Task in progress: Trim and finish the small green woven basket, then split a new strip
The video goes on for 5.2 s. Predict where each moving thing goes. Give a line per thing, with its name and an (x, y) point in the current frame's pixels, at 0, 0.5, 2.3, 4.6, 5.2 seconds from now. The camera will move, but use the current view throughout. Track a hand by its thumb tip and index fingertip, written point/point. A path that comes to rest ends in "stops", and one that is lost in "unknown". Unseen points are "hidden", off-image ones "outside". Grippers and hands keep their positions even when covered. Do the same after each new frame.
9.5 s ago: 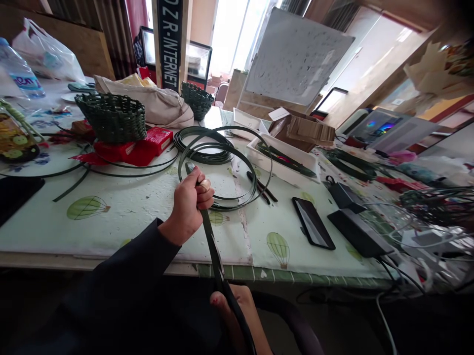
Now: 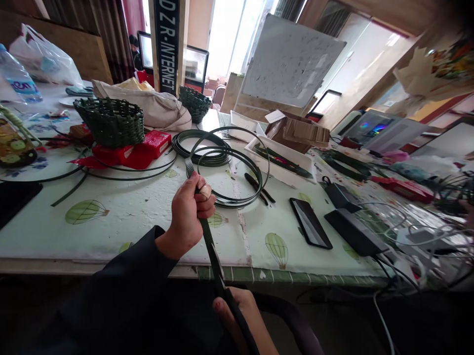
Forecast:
long green plastic strip: (205, 226) (208, 230) (204, 205) (214, 227) (196, 208)
black-handled scissors: (227, 296) (227, 296) (231, 292) (230, 290) (227, 306)
left hand: (199, 173)/(199, 190) (206, 178)/(203, 194) (196, 156)/(194, 169) (210, 176)/(207, 192) (187, 161)/(185, 171)
right hand: (214, 295)/(232, 316) (211, 299)/(222, 315) (217, 296)/(232, 315) (215, 288)/(234, 310) (210, 310)/(228, 325)

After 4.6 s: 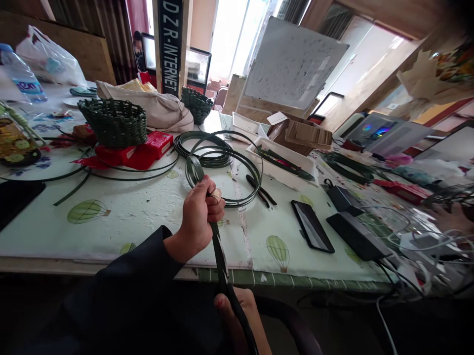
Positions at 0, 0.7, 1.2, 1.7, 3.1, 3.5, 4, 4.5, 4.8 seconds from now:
long green plastic strip: (215, 229) (197, 210) (197, 212) (204, 218) (212, 229) (215, 234) (193, 205) (204, 219) (203, 218)
black-handled scissors: (230, 293) (227, 309) hidden hidden (227, 297) (227, 292) (228, 310) (230, 306) hidden
left hand: (212, 177)/(208, 194) (188, 162)/(186, 172) (191, 163)/(188, 175) (200, 167)/(196, 182) (210, 177)/(207, 192) (213, 183)/(210, 198) (181, 159)/(181, 167) (199, 171)/(196, 182) (197, 171)/(194, 182)
right hand: (215, 291)/(234, 313) (211, 313)/(228, 329) unknown

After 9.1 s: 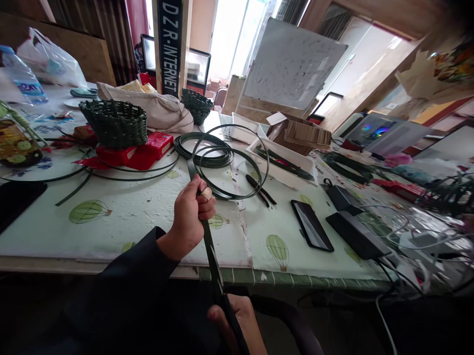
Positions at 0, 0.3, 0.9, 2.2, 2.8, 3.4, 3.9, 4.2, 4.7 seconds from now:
long green plastic strip: (207, 227) (210, 233) (210, 230) (218, 214) (222, 221) (227, 232) (228, 233) (229, 237) (211, 215)
black-handled scissors: (225, 303) (226, 299) hidden (237, 297) (239, 294) (238, 291) (237, 292) (237, 290) (234, 302)
left hand: (203, 177)/(200, 191) (208, 181)/(205, 197) (205, 180)/(203, 193) (214, 167)/(213, 178) (219, 174)/(218, 185) (227, 183)/(225, 196) (227, 186)/(225, 199) (228, 188)/(226, 203) (206, 169)/(206, 177)

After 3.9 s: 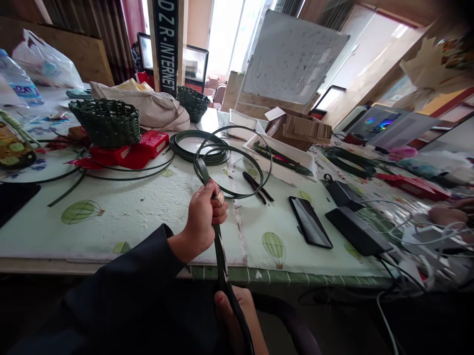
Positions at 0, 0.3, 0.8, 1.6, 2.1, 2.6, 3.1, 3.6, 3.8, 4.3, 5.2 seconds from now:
long green plastic strip: (218, 231) (219, 235) (202, 213) (208, 221) (211, 226) (211, 227) (211, 228) (215, 233) (215, 233) (195, 208) (191, 210)
black-handled scissors: (229, 291) (229, 288) (225, 301) (226, 297) (227, 295) (227, 295) (227, 296) (227, 290) (227, 290) (229, 305) (220, 298)
left hand: (217, 183)/(215, 196) (218, 185)/(216, 200) (196, 166)/(196, 174) (204, 174)/(203, 184) (209, 179)/(207, 190) (209, 179)/(208, 191) (210, 179)/(208, 191) (217, 184)/(213, 198) (216, 183)/(212, 197) (189, 165)/(188, 172) (182, 162)/(182, 172)
right hand: (216, 289)/(229, 314) (216, 285)/(228, 311) (208, 304)/(229, 322) (211, 297)/(227, 319) (210, 294)/(227, 314) (210, 292)/(226, 314) (209, 295)/(228, 315) (211, 286)/(227, 307) (211, 288)/(227, 309) (209, 305)/(230, 324) (202, 302)/(226, 319)

